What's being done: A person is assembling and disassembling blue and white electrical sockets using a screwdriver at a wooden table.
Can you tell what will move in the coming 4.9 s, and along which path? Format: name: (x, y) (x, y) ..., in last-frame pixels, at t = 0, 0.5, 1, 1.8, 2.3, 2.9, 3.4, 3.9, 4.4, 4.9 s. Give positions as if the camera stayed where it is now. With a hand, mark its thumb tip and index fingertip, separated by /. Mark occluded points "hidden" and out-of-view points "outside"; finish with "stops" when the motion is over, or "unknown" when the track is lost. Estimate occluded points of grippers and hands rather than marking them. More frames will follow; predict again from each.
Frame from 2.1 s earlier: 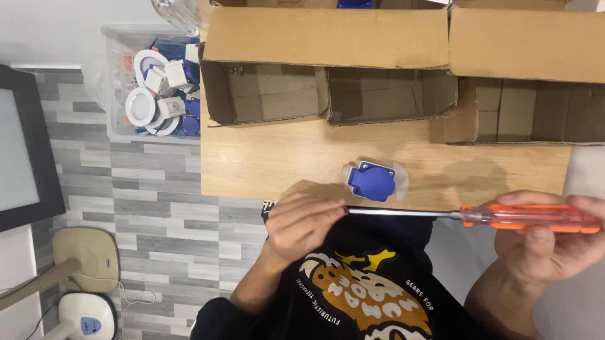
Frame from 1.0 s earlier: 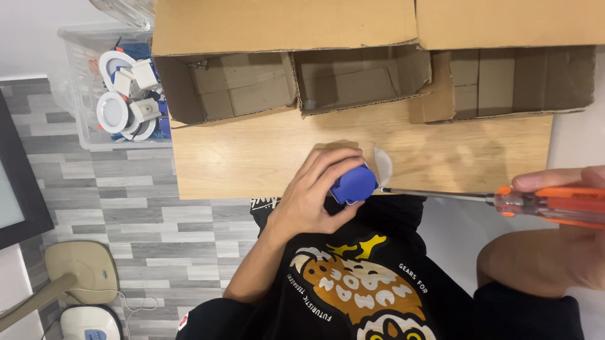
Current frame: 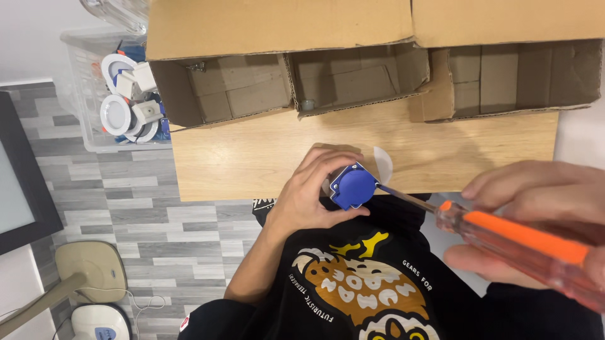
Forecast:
orange-handled screwdriver: (473, 227) (479, 244) (471, 226) (474, 232) (476, 242) (474, 238) (493, 273) (461, 251) (476, 277) (455, 236)
right hand: (457, 268)/(478, 235) (547, 243)/(447, 229) (437, 254)/(484, 234) (525, 259)/(471, 222) (435, 210)/(432, 184) (454, 296)/(508, 236) (529, 327)/(457, 254) (460, 293)/(489, 251) (497, 317)/(441, 227) (445, 274)/(492, 252)

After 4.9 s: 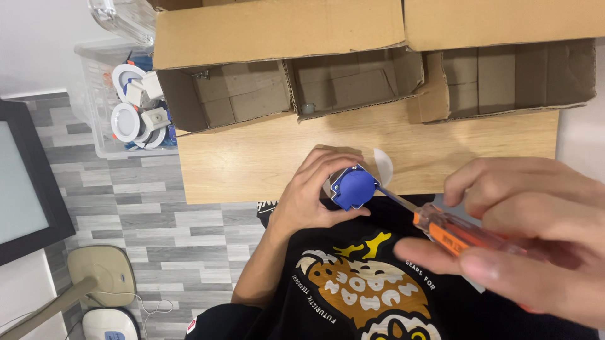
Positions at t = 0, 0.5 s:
orange-handled screwdriver: (449, 232) (459, 256)
right hand: (440, 270)/(486, 248) (494, 298)/(430, 240)

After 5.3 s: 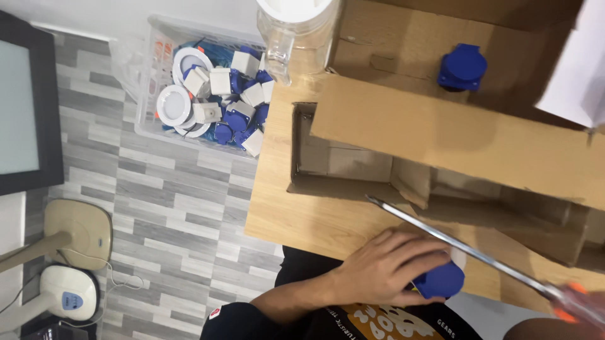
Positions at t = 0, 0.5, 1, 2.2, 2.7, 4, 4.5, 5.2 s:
orange-handled screwdriver: hidden hidden (418, 222) (558, 315) (538, 331) outside outside outside
blue and white electrical socket: (439, 278) (430, 271) (430, 271) (430, 271) (430, 271) (430, 271) (430, 275) (425, 281)
small metal screw: hidden hidden hidden (399, 265) (399, 312) (406, 315) (423, 294) (443, 298)
left hand: (442, 304)/(444, 258) (388, 332)/(424, 329) (397, 338)/(430, 328) outside outside/(413, 316) (414, 331)/(413, 326) (417, 308)/(456, 291) (434, 311)/(443, 285)

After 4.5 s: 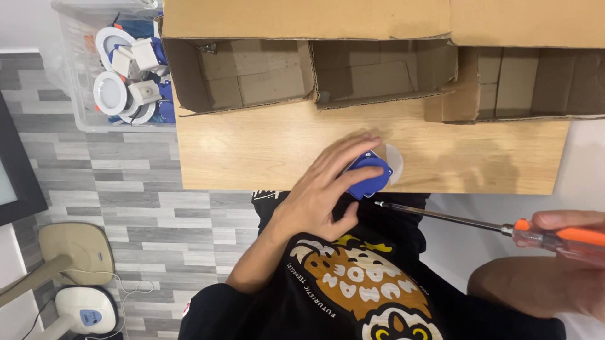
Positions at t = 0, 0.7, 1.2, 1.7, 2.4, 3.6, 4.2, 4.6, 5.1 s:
orange-handled screwdriver: (520, 233) (515, 238) (502, 255) (500, 261) (502, 255) (505, 277) (496, 257) (497, 261) (489, 269)
blue and white electrical socket: (369, 175) (369, 185) stops
small metal screw: (379, 204) (391, 197) stops
left hand: (355, 205)/(381, 173) (375, 206)/(373, 174) (379, 207)/(377, 173) stops
right hand: outside/(545, 222) outside/(574, 229) (520, 293)/(551, 250) (503, 333)/(527, 283) (486, 297)/(552, 267) outside/(512, 272) (478, 297)/(553, 275) (587, 327)/(516, 260) (471, 310)/(514, 272)

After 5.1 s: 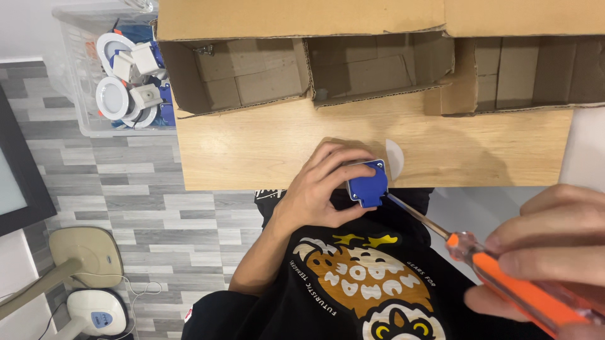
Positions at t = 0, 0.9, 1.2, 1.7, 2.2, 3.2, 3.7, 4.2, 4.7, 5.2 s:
orange-handled screwdriver: (482, 262) (480, 246) (481, 247) (458, 243) (474, 252) (439, 264) (530, 169) (454, 138) (414, 138) (405, 137)
blue and white electrical socket: (367, 183) (366, 182) (368, 182) (368, 183) (367, 182) (368, 183) (369, 186) (372, 177) (333, 164) (363, 207)
left hand: (378, 206)/(373, 171) (378, 207)/(373, 171) (378, 207)/(374, 172) (379, 207)/(375, 172) (378, 206)/(373, 172) (383, 204)/(372, 172) (390, 215)/(368, 161) (387, 209)/(369, 155) (311, 147)/(358, 163) (368, 239)/(348, 181)
right hand: (465, 303)/(506, 264) (550, 308)/(494, 256) (453, 279)/(506, 258) (590, 333)/(478, 274) (493, 300)/(494, 266) (488, 309)/(449, 251) (582, 183)/outside (488, 149)/(523, 133) (448, 147)/(447, 144) (428, 194)/(444, 166)

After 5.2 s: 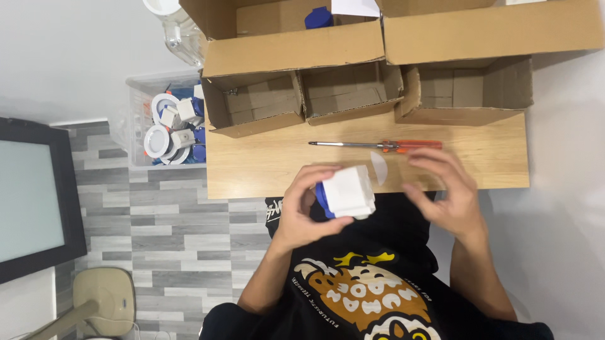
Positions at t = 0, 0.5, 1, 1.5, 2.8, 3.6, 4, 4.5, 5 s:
blue and white electrical socket: (345, 194) (364, 219) (362, 223) (358, 222) (328, 204) (294, 198) (282, 194) (272, 186) (223, 185)
left hand: (352, 222)/(332, 173) (366, 249)/(357, 200) (363, 248)/(355, 201) (361, 247)/(355, 210) (331, 224)/(315, 190) (298, 210)/(280, 187) (282, 221)/(254, 174) (269, 200)/(253, 188) (242, 198)/(210, 168)
right hand: (399, 184)/(407, 159) (372, 240)/(365, 197) (369, 253)/(368, 225) (370, 243)/(366, 193) (345, 238)/(340, 187) (323, 210)/(310, 165) (314, 204)/(301, 181) (303, 195)/(294, 159) (298, 201)/(278, 175)

